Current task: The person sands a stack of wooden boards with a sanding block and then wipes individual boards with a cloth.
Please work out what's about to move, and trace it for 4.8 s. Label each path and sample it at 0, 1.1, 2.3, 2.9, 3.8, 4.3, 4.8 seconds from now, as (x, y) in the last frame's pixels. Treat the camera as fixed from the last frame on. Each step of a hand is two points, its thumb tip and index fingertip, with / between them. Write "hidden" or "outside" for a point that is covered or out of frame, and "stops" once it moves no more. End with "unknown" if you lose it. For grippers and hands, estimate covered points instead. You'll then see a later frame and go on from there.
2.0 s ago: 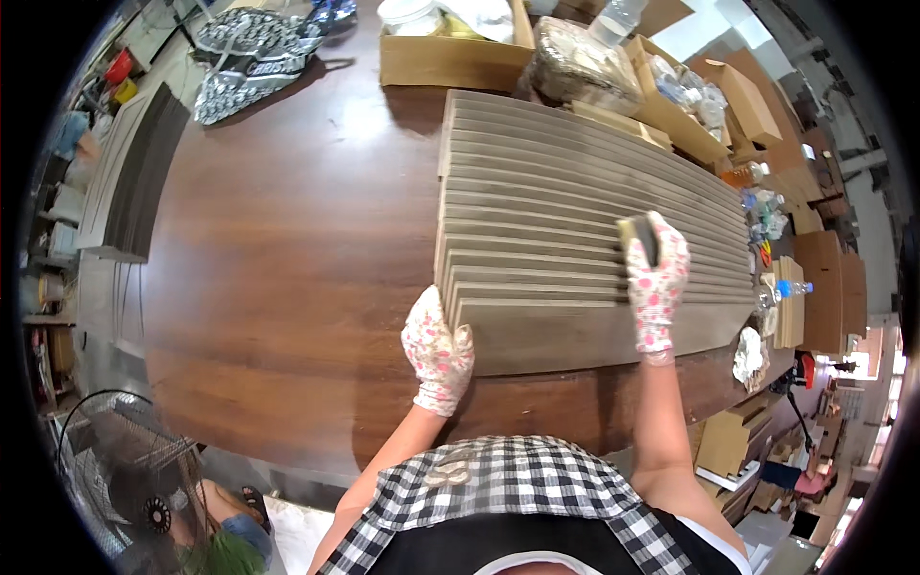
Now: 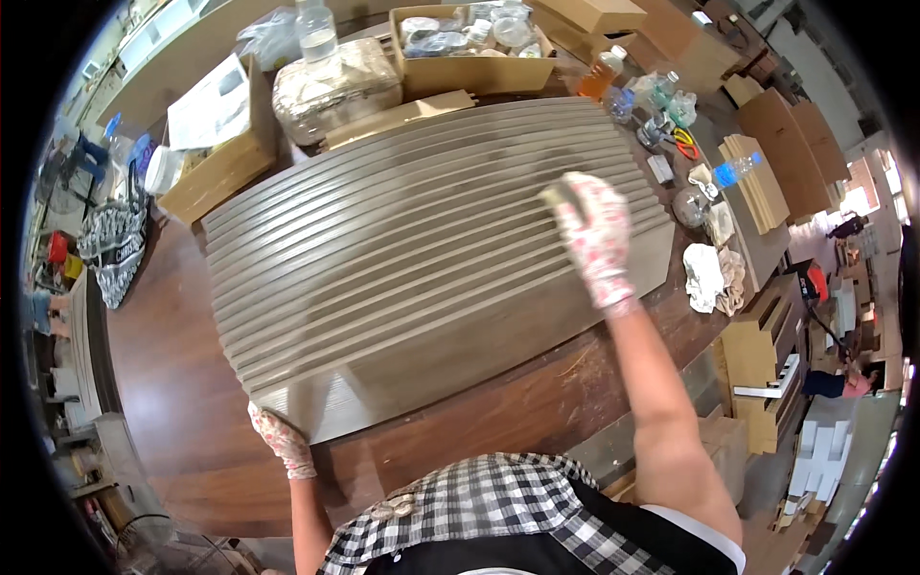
sanding block: (562, 201) (673, 178) (395, 247) (340, 258) (384, 205) (377, 197) (281, 253)
left hand: (263, 410)/(258, 392) (239, 417)/(229, 402) (259, 419)/(252, 400) (271, 408)/(265, 388) (278, 408)/(263, 387) (284, 406)/(268, 383) (286, 405)/(263, 388)
right hand: (556, 197)/(572, 180) (669, 176)/(681, 169) (401, 254)/(395, 220) (349, 269)/(336, 238) (384, 213)/(383, 181) (377, 203)/(370, 174) (272, 262)/(265, 234)

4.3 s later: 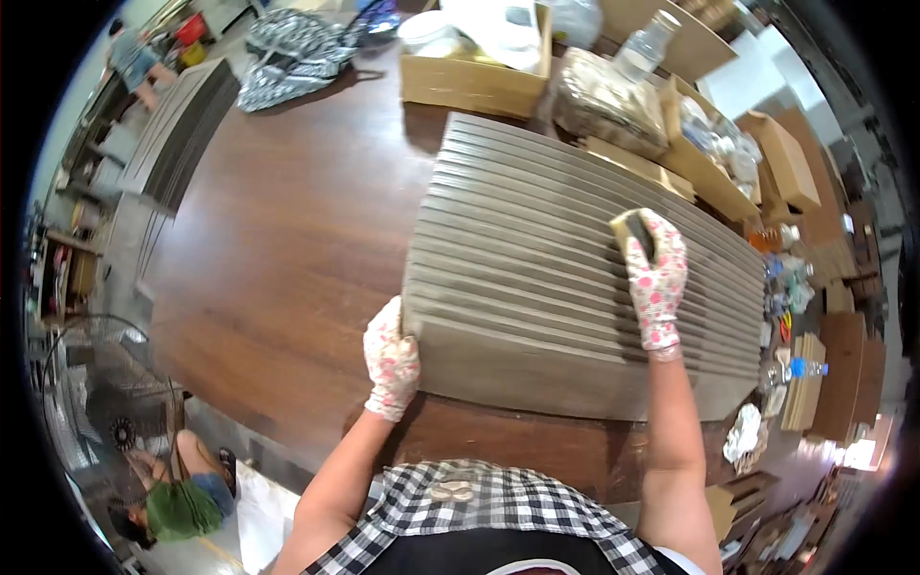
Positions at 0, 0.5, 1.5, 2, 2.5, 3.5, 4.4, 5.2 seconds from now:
sanding block: (632, 233) (527, 211) (536, 186) (513, 160) (658, 222) (760, 309) (779, 400) (779, 400)
white cloth: (743, 433) (743, 433) (743, 433) (743, 433) (743, 433) (743, 433) (743, 433) (701, 341)
left hand: (405, 332)/(403, 301) (424, 337)/(401, 304) (429, 341)/(409, 304) (431, 341)/(408, 305) (415, 334)/(403, 301) (353, 304)/(355, 288) (297, 303)/(289, 285) (368, 309)/(365, 292)
right hand: (633, 239)/(645, 215) (526, 213)/(540, 186) (539, 188)/(547, 161) (509, 158)/(524, 138) (652, 215)/(669, 206) (757, 303)/(767, 300) (773, 402)/(785, 401) (687, 355)/(696, 343)

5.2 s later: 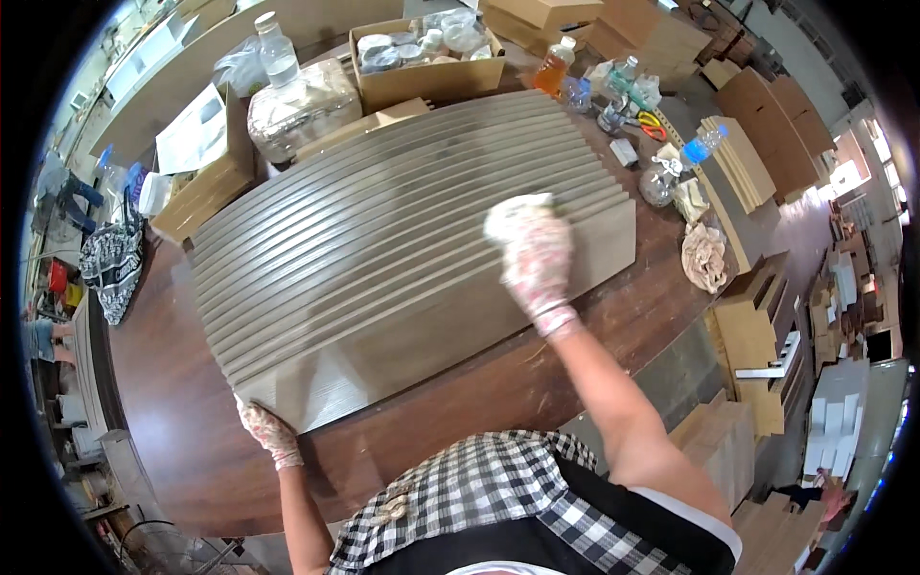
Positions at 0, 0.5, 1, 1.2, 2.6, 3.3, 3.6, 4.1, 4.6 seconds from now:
white cloth: (515, 218) (613, 186) (582, 187) (588, 188) (218, 309) (583, 132) (548, 132) (288, 211) (549, 96)
left hand: (251, 401)/(248, 390) (251, 418)/(238, 406) (248, 418)/(234, 406) (249, 418)/(238, 404) (270, 395)/(257, 378) (276, 399)/(280, 397) (245, 427)/(251, 414) (249, 408)/(248, 388) unknown
right hand: (506, 244)/(509, 225) (605, 191)/(608, 172) (577, 199)/(579, 182) (587, 187)/(594, 179) (223, 354)/(208, 317) (581, 145)/(580, 135) (497, 140)/(501, 125) (296, 247)/(275, 223) (547, 98)/(545, 89)

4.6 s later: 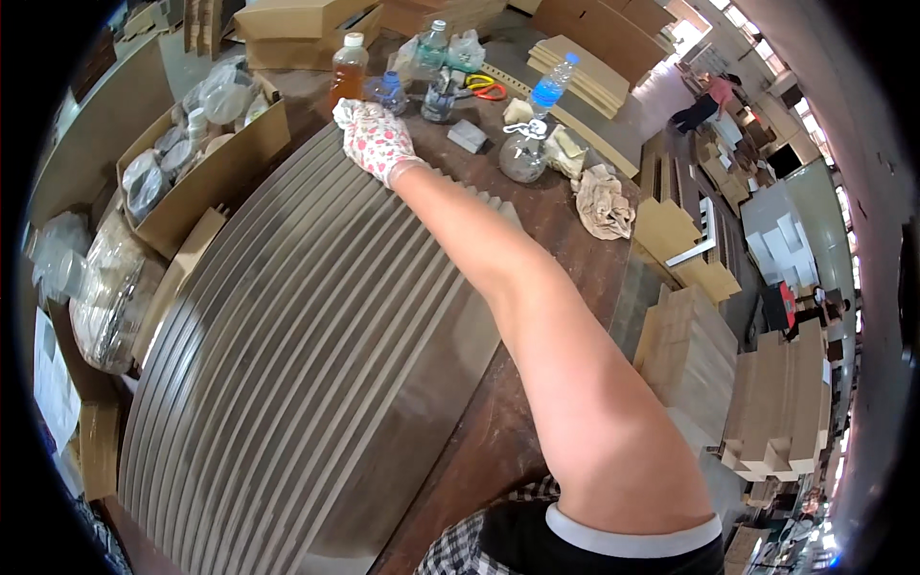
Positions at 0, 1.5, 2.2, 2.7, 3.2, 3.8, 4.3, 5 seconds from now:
white cloth: (352, 118) (151, 500) (135, 500) (223, 550) outside (381, 298) (520, 218) (501, 376)
right hand: (350, 122)/(345, 111) (173, 505)/(148, 495) (132, 500)/(113, 487) (237, 553)/(204, 543) outside (396, 310)/(381, 292) (503, 248)/(495, 232) (511, 378)/(488, 374)

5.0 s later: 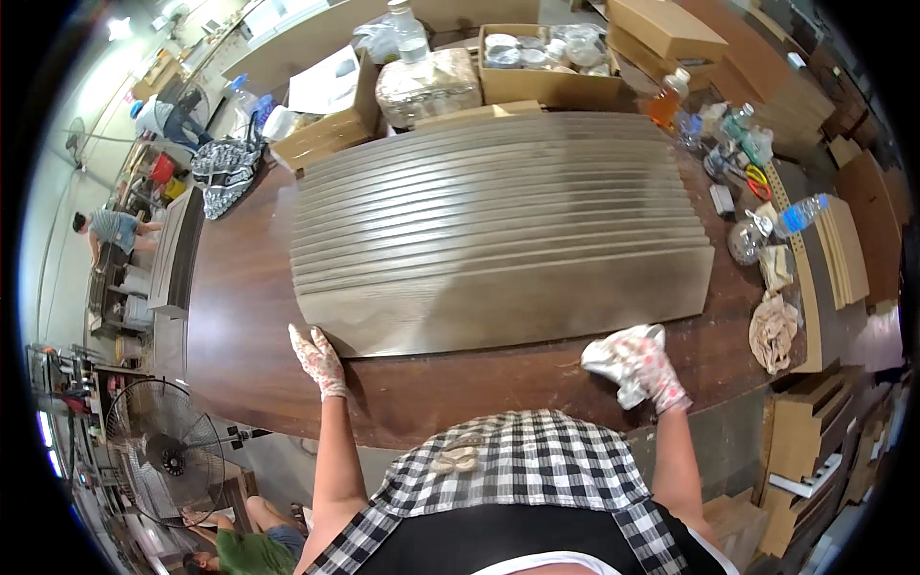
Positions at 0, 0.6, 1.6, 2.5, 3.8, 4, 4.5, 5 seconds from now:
white cloth: (618, 359) (705, 287) (719, 342) (749, 381) (578, 338) (536, 364) (649, 348) (664, 353)
grey wooden board: hidden (509, 264) (506, 334) (515, 363) (528, 379) stops
small stack of grey wooden boards: (506, 298) (518, 303) (506, 358) (528, 411) (528, 393) stops
left hand: (314, 330)/(289, 326) (289, 299)/(289, 289) (262, 351)/(276, 333) (270, 384)/(282, 373) (448, 346)/(443, 339) (435, 352)/(431, 348) (435, 344)/(435, 333) (339, 374)/(319, 352)
right hand: (622, 367)/(613, 349) (734, 250)/(734, 241) (760, 301)/(747, 286) (773, 367)/(766, 360) (596, 345)/(582, 324) (532, 393)/(544, 355) (635, 353)/(644, 327) (636, 355)/(651, 328)

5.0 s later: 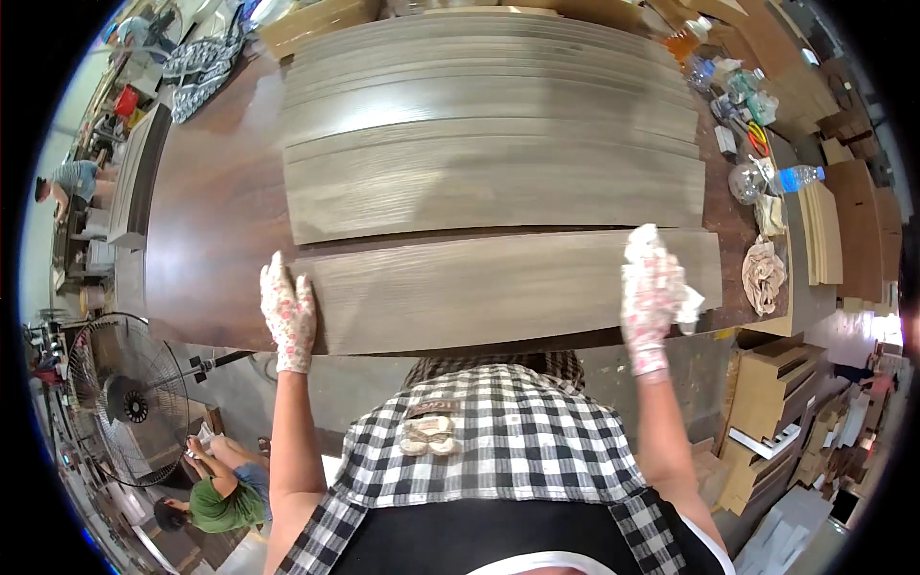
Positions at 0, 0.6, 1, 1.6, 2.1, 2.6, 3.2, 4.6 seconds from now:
white cloth: (658, 273) (406, 268) (677, 286) (725, 282) (731, 298) (689, 140) (220, 34) (760, 253)
grey wooden board: (503, 289) (503, 289) (503, 289) (507, 285) (504, 320) (396, 298) (221, 291) (214, 273)
small stack of grey wooden boards: (503, 306) (503, 306) (503, 306) (503, 306) (503, 306) (503, 306) (503, 306) (577, 285)
left hand: (297, 279)/(275, 255) (280, 288)/(268, 261) (301, 275)/(280, 253) (290, 282)/(283, 266) (294, 326)/(254, 316) (257, 402)/(262, 395) (290, 478)/(289, 465) (317, 299)/(292, 283)
right hand: (628, 272)/(646, 244) (379, 311)/(373, 272) (663, 276)/(681, 260) (731, 266)/(729, 253) (740, 285)/(737, 281) (685, 133)/(689, 114) (207, 11)/(212, 3) (761, 244)/(762, 237)

